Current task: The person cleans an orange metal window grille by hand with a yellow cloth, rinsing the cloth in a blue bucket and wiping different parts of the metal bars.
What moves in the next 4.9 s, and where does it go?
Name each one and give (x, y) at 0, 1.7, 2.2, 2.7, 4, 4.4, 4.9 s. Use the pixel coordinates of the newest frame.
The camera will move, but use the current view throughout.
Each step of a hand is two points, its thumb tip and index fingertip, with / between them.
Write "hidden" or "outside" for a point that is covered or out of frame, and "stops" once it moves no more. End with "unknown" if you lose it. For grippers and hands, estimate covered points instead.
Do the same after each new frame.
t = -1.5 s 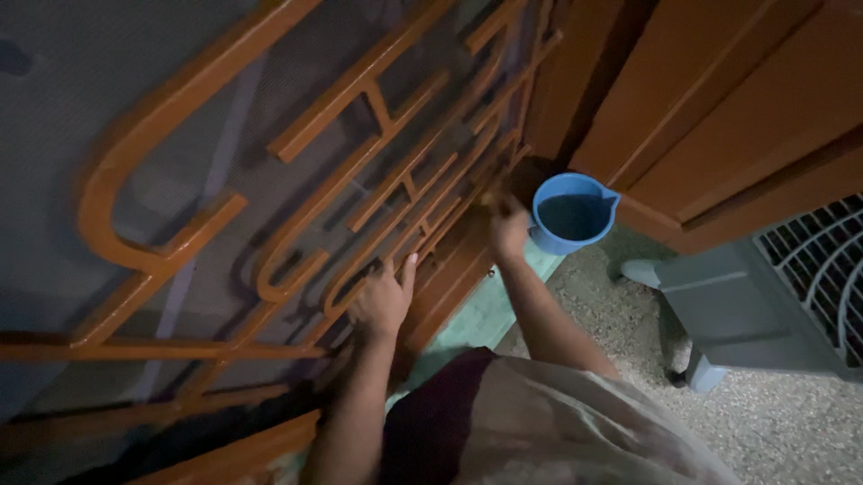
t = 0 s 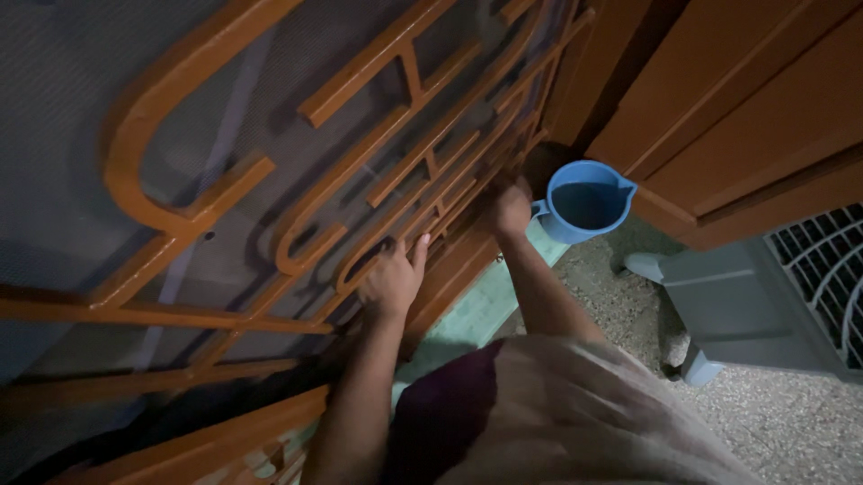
yellow cloth: (500, 185) hidden hidden (634, 334) (377, 325) (421, 284) (398, 304)
orange wooden window shutter: (216, 445) (216, 445) (216, 445) (216, 445) (72, 476) (82, 478) (90, 471)
left hand: (424, 240)/(397, 245) (385, 434)/(393, 418) (398, 422)/(406, 407) (411, 378)/(400, 357) (417, 369)/(380, 338) stops

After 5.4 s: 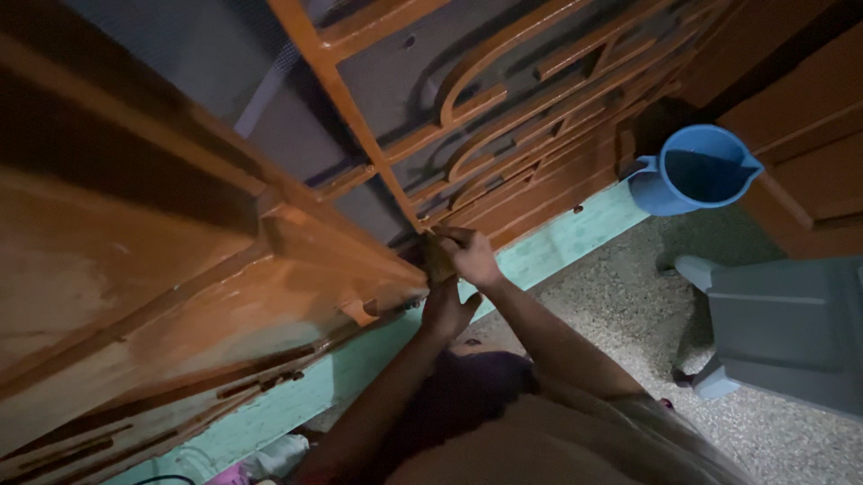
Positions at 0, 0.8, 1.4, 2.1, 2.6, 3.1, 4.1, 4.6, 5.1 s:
yellow cloth: (437, 255) (429, 231) (461, 247) (543, 284) (500, 319) (495, 321) (484, 311) (500, 264) (471, 242)
orange wooden window shutter: (189, 283) (181, 286) (185, 285) (187, 349) (187, 349) (187, 349) (187, 349) (205, 329) (196, 312)
left hand: (482, 295)/(457, 263) (478, 311)/(454, 276) (483, 306)/(464, 270) (449, 299)/(450, 303) (468, 309)/(481, 299) (482, 321)/(486, 303) (476, 306)/(469, 306) (483, 320)/(475, 286) (461, 309)/(456, 276)
right hand: (446, 241)/(438, 235) (426, 258)/(432, 235) (470, 256)/(466, 228) (647, 272)/(641, 254) (521, 307)/(513, 303) (537, 302)/(512, 293) (490, 331)/(496, 300) (503, 272)/(511, 249) (471, 251)/(469, 230)

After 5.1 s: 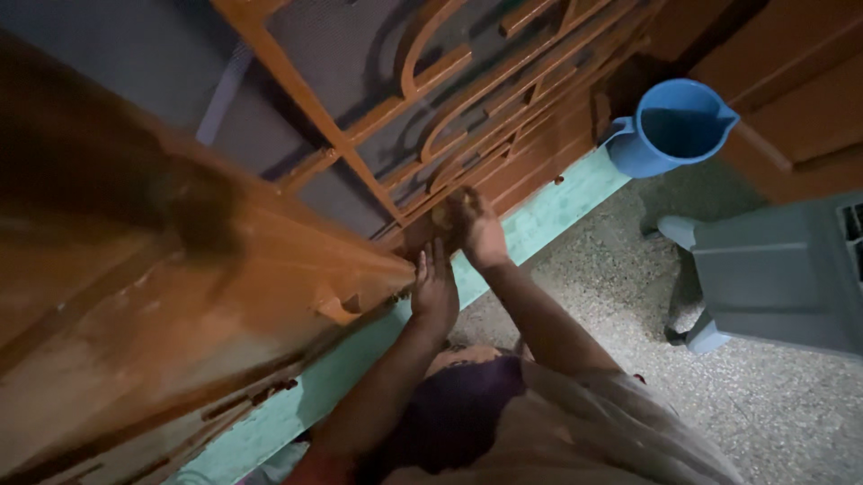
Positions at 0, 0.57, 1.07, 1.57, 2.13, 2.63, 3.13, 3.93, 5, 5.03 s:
yellow cloth: (452, 212) (445, 212) (444, 205) (426, 227) (431, 223) (423, 232) (420, 234) (488, 177) (443, 210) (456, 197)
left hand: (449, 283)/(441, 251) (448, 288)/(443, 251) (447, 287)/(442, 249) (446, 285)/(441, 250) (447, 289)/(443, 252) (413, 265)/(438, 245) (449, 286)/(445, 250) stops
right hand: (452, 220)/(448, 200) (451, 218)/(458, 195) (458, 221)/(447, 191) (436, 238)/(426, 209) (443, 242)/(435, 211) (436, 243)/(429, 211) (432, 245)/(421, 218) (482, 184)/(483, 166) (453, 224)/(458, 218) (463, 213)/(469, 203)

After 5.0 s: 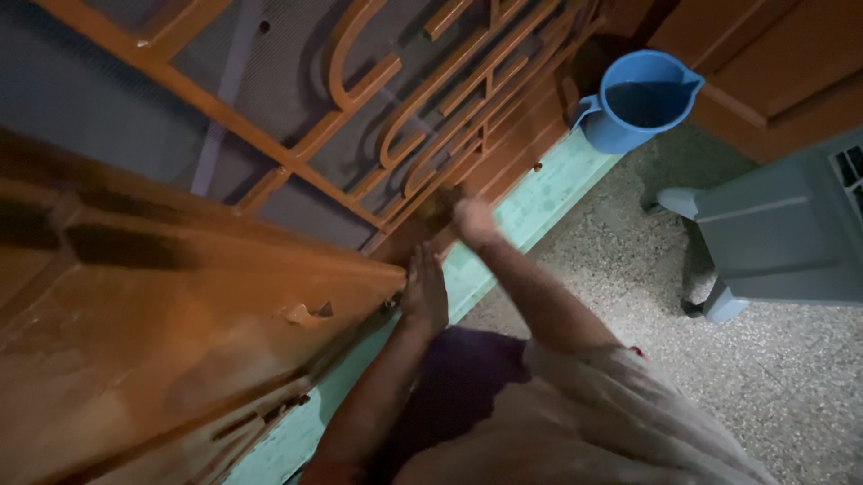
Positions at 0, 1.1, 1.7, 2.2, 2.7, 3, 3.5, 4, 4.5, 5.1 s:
yellow cloth: (440, 205) (437, 215) (459, 191) (431, 239) (415, 247) (493, 176) (483, 183) (429, 246) (431, 268) (448, 278)
orange wooden window shutter: (162, 323) (159, 328) (155, 318) (160, 312) (161, 310) (160, 306) (155, 318) (153, 316) (163, 321) (214, 317)
left hand: (438, 289)/(432, 255) (434, 304)/(427, 273) (433, 300)/(429, 277) (426, 309)/(428, 285) (430, 304)/(431, 292) (431, 305)/(429, 307) (433, 313)/(426, 309) (427, 309)/(428, 298) (427, 289)/(431, 276) (430, 292)/(436, 280)
right hand: (449, 220)/(454, 209) (464, 221)/(456, 194) (480, 204)/(472, 182) (465, 233)/(456, 224) (444, 264)/(434, 247) (507, 195)/(501, 181) (503, 197)/(492, 186) (457, 248)/(446, 242) (439, 305)/(429, 282) (466, 297)/(455, 283)

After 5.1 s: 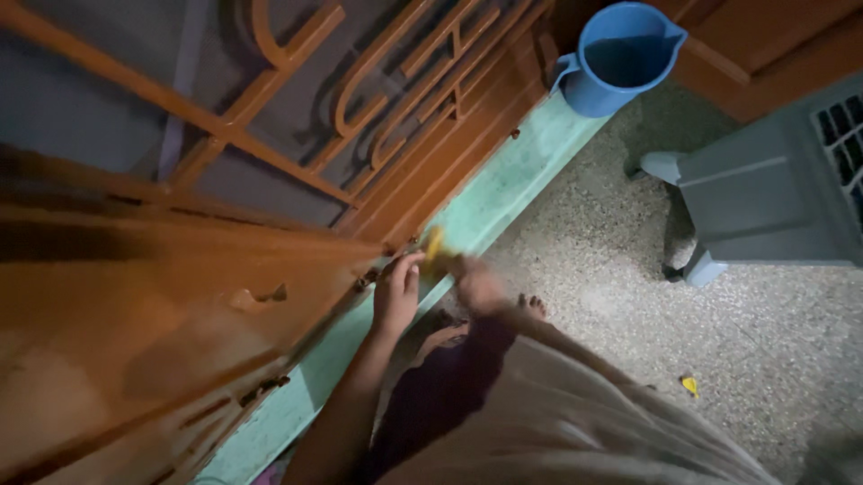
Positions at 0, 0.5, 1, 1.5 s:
yellow cloth: (436, 252) (516, 156) (547, 134) (502, 202)
left hand: (415, 268)/(421, 256) (425, 254)/(429, 244) (448, 235)/(452, 225) (494, 195)/(499, 186)
right hand: (454, 270)/(443, 257) (523, 177)/(527, 164) (561, 157)/(561, 140) (520, 216)/(517, 200)

